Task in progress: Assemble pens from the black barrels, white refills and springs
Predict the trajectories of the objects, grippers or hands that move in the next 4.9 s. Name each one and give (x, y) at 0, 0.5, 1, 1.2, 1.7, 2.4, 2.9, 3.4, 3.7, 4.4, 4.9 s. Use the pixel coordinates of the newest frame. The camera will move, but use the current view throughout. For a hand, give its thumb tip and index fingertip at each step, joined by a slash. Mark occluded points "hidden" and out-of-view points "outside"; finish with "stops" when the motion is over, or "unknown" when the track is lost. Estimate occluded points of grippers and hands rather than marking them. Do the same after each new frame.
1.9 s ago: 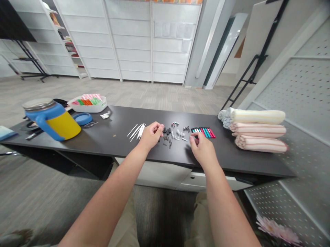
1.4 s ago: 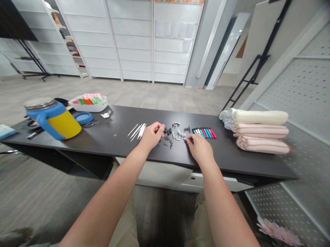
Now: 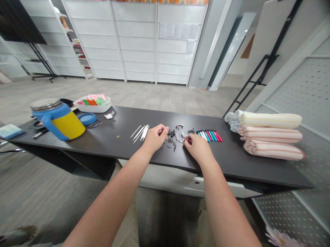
right hand: (187, 141)/(186, 141) (188, 142)/(187, 141) (188, 142)/(187, 142) (188, 142)/(187, 142) (188, 141)/(189, 142) (189, 139)/(188, 140) (190, 138)/(188, 138) (192, 140)/(192, 141) (192, 140)/(193, 141) (193, 140)/(193, 142) (188, 142)/(187, 143)

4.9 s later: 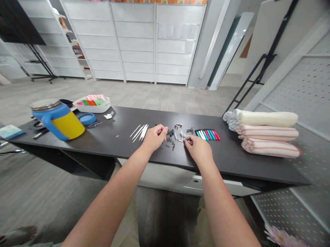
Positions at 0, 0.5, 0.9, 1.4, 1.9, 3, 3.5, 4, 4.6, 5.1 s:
left hand: (168, 129)/(166, 135) (168, 129)/(166, 135) (168, 129)/(166, 135) (168, 129)/(166, 135) (179, 144)/(179, 142) (177, 141)/(177, 140) (176, 140)/(175, 142) stops
right hand: (186, 141)/(186, 142) (185, 140)/(186, 142) (183, 143)/(183, 143) (180, 145)/(180, 146) (182, 141)/(181, 141) (186, 139)/(187, 140) stops

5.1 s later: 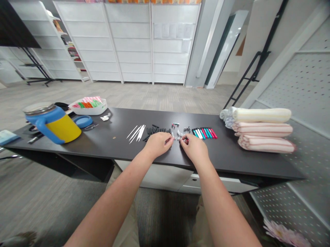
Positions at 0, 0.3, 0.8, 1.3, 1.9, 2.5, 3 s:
small clear pen part: (180, 139) (185, 139) (187, 137) (187, 136) hidden hidden hidden
right hand: (182, 140)/(183, 141) (187, 140)/(188, 141) (189, 138)/(191, 141) (189, 138)/(191, 141) (184, 139)/(186, 142) (182, 141)/(184, 144) (183, 142)/(183, 144)

